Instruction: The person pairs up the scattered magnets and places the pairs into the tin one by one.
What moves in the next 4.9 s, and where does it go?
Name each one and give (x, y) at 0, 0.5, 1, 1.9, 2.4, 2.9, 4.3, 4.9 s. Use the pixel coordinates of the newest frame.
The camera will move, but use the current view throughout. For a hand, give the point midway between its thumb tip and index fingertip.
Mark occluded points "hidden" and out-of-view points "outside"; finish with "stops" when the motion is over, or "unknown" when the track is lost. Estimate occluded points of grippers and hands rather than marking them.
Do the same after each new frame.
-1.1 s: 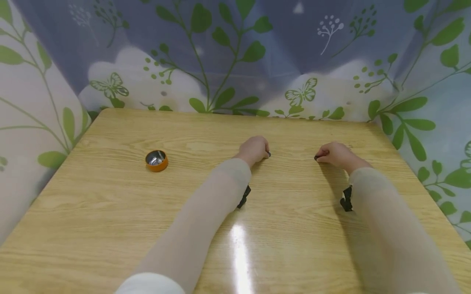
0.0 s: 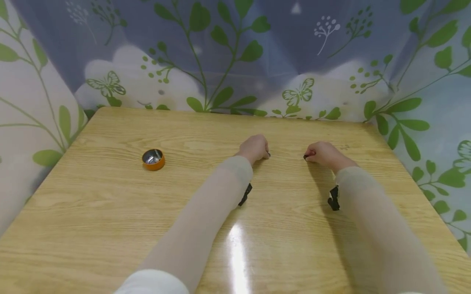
small dark round magnet: (269, 154) (275, 156) (288, 156) stops
small dark round magnet: (305, 156) (295, 156) (291, 155) stops
left hand: (267, 156) (273, 158) (284, 159) (285, 156) (257, 159) (233, 161) (177, 166) (144, 153)
right hand: (303, 158) (293, 158) (288, 157) stops

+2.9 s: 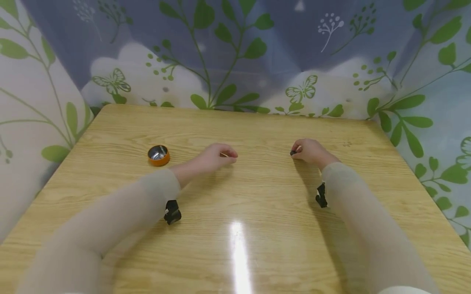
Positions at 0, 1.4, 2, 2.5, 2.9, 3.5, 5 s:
small dark round magnet: (292, 153) (292, 154) (292, 153) (292, 154) (299, 153) (301, 157) (284, 154)
small dark round magnet: (292, 152) (292, 153) (292, 153) (292, 153) (299, 152) (301, 157) (284, 154)
left hand: (237, 158) (182, 162) (149, 149) (164, 153) stops

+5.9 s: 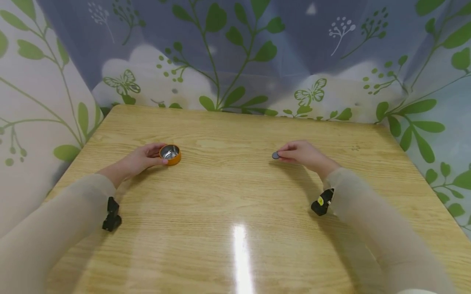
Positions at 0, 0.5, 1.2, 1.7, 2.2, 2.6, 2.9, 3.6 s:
small dark round magnet: (275, 155) (264, 155) (248, 154) (238, 154) (226, 152) (212, 149) (203, 148) (187, 146)
small dark round magnet: (275, 155) (264, 155) (248, 154) (238, 154) (226, 152) (212, 149) (203, 148) (187, 146)
right hand: (276, 154) (266, 153) (250, 152) (240, 152) (229, 150) (216, 148) (208, 147) (192, 144)

